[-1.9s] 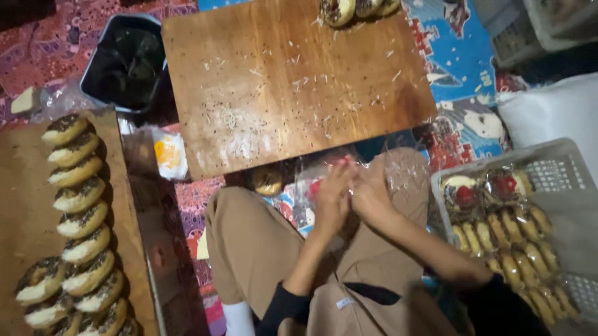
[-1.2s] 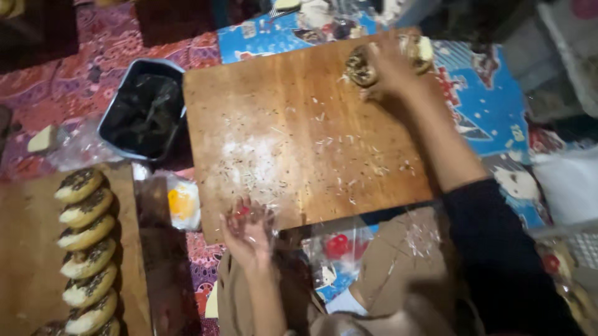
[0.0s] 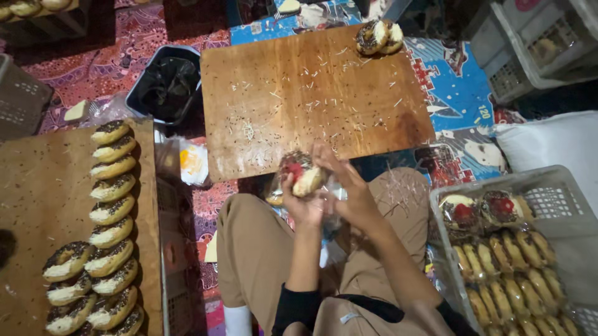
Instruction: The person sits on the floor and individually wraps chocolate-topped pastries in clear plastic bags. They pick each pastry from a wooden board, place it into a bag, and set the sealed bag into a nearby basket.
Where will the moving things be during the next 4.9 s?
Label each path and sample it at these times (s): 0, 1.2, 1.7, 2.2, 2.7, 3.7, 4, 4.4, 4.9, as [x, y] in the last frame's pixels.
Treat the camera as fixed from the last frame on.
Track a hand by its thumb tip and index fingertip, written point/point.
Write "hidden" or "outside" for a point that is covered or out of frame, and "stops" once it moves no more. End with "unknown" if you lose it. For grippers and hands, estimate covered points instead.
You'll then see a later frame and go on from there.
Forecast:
chocolate and cheese donut: [302, 175] [297, 211] [286, 226] [282, 228] [276, 211] hidden hidden hidden hidden
chocolate and cheese donut: [372, 37] [372, 37] [372, 37] [372, 37] [372, 37] [372, 37] [372, 37] [372, 37] [342, 40]
clear plastic bag with red logo: [299, 175] [298, 214] [290, 228] [287, 228] [277, 215] hidden hidden hidden hidden
clear plastic bag with red logo: hidden hidden hidden hidden hidden [322, 204] [329, 199] [341, 159] [254, 149]
left hand: [295, 179]/[301, 166] [285, 222]/[284, 215] [270, 200]/[272, 199] [258, 203]/[262, 203] [248, 221]/[249, 220] [322, 214]/[314, 199] [330, 195]/[327, 188] [342, 159]/[325, 138] [233, 148]/[242, 140]
right hand: [320, 199]/[336, 155] [379, 153]/[381, 143] [304, 218]/[288, 186] [361, 157]/[364, 153] [296, 204]/[300, 212] [327, 179]/[326, 168] [338, 208]/[337, 204] [343, 184]/[356, 145] [343, 70]/[348, 33]

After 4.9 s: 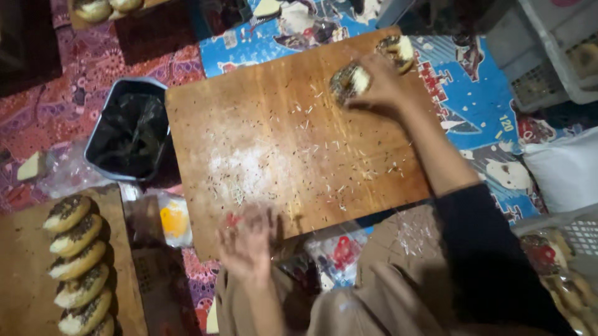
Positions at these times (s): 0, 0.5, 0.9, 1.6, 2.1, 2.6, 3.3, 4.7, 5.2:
chocolate and cheese donut: [350, 83] [316, 274] [295, 283] outside outside outside outside [268, 251] [268, 251]
clear plastic bag with red logo: [245, 224] [299, 249] [291, 265] [351, 335] outside outside outside [268, 251] [268, 251]
left hand: [217, 230]/[229, 212] [272, 262]/[278, 231] [283, 264]/[296, 243] outside outside outside outside [315, 282]/[308, 273] [343, 276]/[325, 261]
right hand: [349, 108]/[354, 59] [306, 294]/[327, 239] [328, 309]/[327, 273] outside outside outside [453, 227]/[448, 203] [330, 234]/[324, 225] [342, 245]/[341, 241]

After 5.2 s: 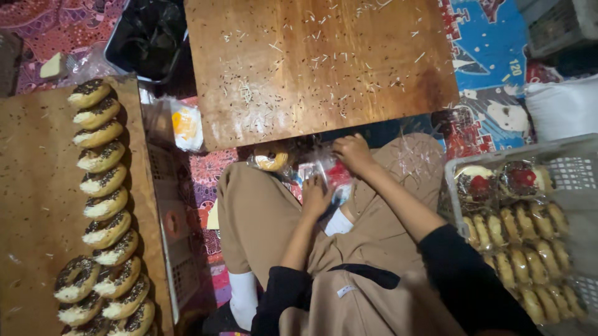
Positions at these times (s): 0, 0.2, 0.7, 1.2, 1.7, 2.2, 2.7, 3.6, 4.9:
chocolate and cheese donut: outside outside outside outside outside [337, 117] [326, 154] [308, 163] [319, 189]
clear plastic bag with red logo: [331, 173] [332, 170] [347, 150] [350, 56] [252, 102] [290, 103] [292, 164] [310, 175] [328, 211]
left hand: [336, 185]/[320, 174] [332, 178]/[313, 168] [354, 147]/[356, 138] [330, 93]/[323, 71] [215, 119]/[228, 114] [261, 118]/[276, 95] [258, 154]/[260, 117] [308, 171]/[317, 138] [327, 208]/[325, 199]
right hand: [337, 155]/[336, 152] [342, 157]/[341, 154] [361, 173]/[359, 154] [354, 115]/[368, 79] outside [328, 135]/[355, 79] [314, 179]/[352, 111] [325, 186]/[351, 130] [348, 184]/[343, 174]

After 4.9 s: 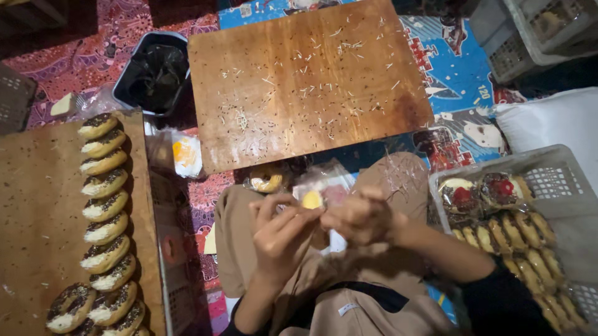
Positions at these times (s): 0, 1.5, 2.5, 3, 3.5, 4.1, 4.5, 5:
chocolate and cheese donut: [265, 180] [265, 180] [265, 180] [265, 180] [265, 180] [265, 180] [265, 180] [276, 186]
chocolate and cheese donut: [312, 203] [342, 206] [305, 245] [290, 247] [247, 219] [240, 229] [243, 225] [327, 205]
clear plastic bag with red logo: [265, 180] [265, 180] [265, 180] [265, 180] [265, 180] [265, 180] [265, 180] [276, 186]
clear plastic bag with red logo: [312, 201] [340, 210] [308, 246] [293, 250] [251, 222] [244, 231] [248, 228] [328, 207]
left hand: [319, 216]/[316, 206] [274, 199]/[273, 174] [269, 238]/[282, 228] [257, 236]/[262, 235] [231, 244]/[234, 245] [228, 253]/[219, 257] [262, 240]/[240, 212] [287, 202]/[277, 179]
right hand: [338, 198]/[332, 187] [340, 218]/[351, 192] [314, 222]/[312, 226] [300, 222]/[301, 227] [275, 220]/[273, 218] [261, 227]/[265, 229] [266, 227]/[266, 220] [332, 212]/[331, 200]

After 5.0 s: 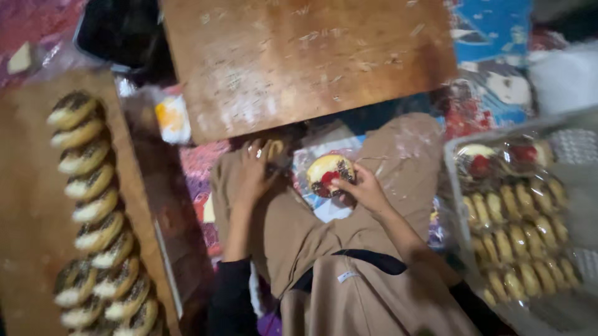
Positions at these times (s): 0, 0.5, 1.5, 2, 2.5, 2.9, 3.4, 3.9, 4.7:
chocolate and cheese donut: hidden hidden hidden hidden hidden hidden [340, 165] [508, 226] hidden
chocolate and cheese donut: [272, 151] [294, 159] [552, 148] [558, 143] [560, 144] [560, 144] [560, 144] [560, 144] hidden
chocolate and cheese donut: [330, 175] [380, 172] [566, 141] [571, 137] [573, 137] [573, 137] [573, 137] [573, 137] hidden
clear plastic bag with red logo: hidden hidden hidden hidden hidden hidden [342, 165] [511, 229] hidden
clear plastic bag with red logo: [272, 151] [297, 162] [552, 148] [558, 143] [560, 144] [560, 144] [560, 144] [560, 144] hidden
clear plastic bag with red logo: [330, 175] [379, 173] [566, 141] [571, 137] [573, 137] [573, 137] [573, 137] [573, 137] hidden
donut wrapped in clear plastic: hidden hidden [282, 144] [282, 144] [282, 144] [300, 150] [327, 160] [493, 212] hidden
left hand: [284, 173]/[272, 147] [287, 165]/[280, 150] [340, 189]/[348, 183] [319, 185]/[329, 183] [312, 193]/[319, 190] [286, 153]/[282, 142] [335, 179]/[334, 142] [414, 199]/[439, 202] [189, 101]/[193, 107]
right hand: [335, 184]/[334, 168] [389, 172]/[394, 160] [588, 141]/[578, 147] [586, 145]/[575, 155] [516, 155]/[547, 158] [534, 148]/[564, 130] [464, 211]/[484, 181] [506, 232]/[523, 210] [459, 31]/[459, 45]

